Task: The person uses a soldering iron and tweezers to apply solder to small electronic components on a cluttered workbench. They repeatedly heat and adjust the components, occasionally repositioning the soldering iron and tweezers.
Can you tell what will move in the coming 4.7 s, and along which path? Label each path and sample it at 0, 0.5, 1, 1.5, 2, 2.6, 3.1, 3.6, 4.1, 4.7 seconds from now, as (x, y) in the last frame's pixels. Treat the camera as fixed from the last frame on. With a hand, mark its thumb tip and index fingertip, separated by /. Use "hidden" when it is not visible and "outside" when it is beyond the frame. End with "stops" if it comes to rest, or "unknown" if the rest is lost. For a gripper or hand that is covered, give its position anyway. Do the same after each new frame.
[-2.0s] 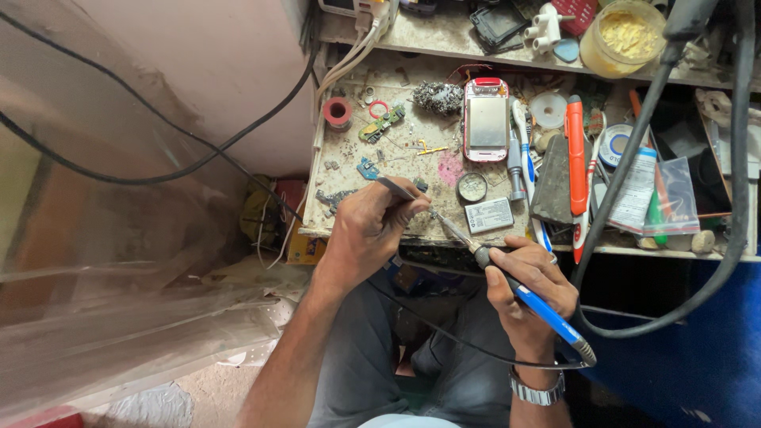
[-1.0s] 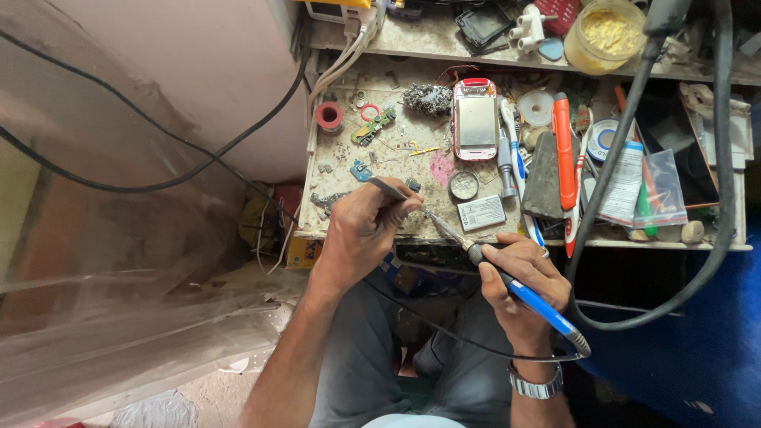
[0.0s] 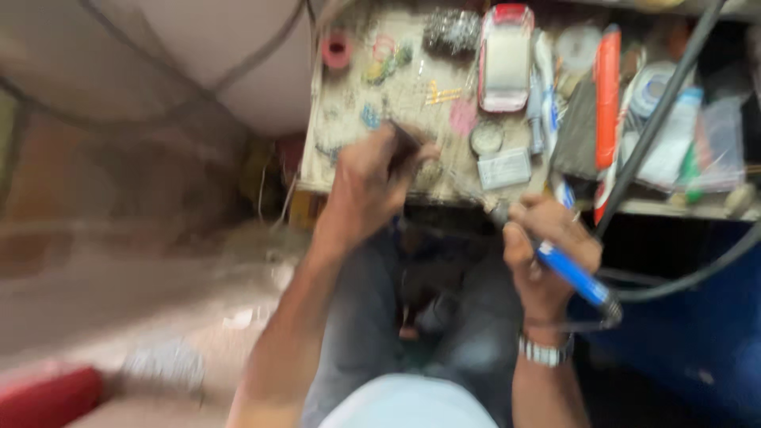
right hand: (510, 220)/(515, 211) (527, 222)/(525, 210) (513, 220)/(520, 207) (506, 219)/(516, 206) stops

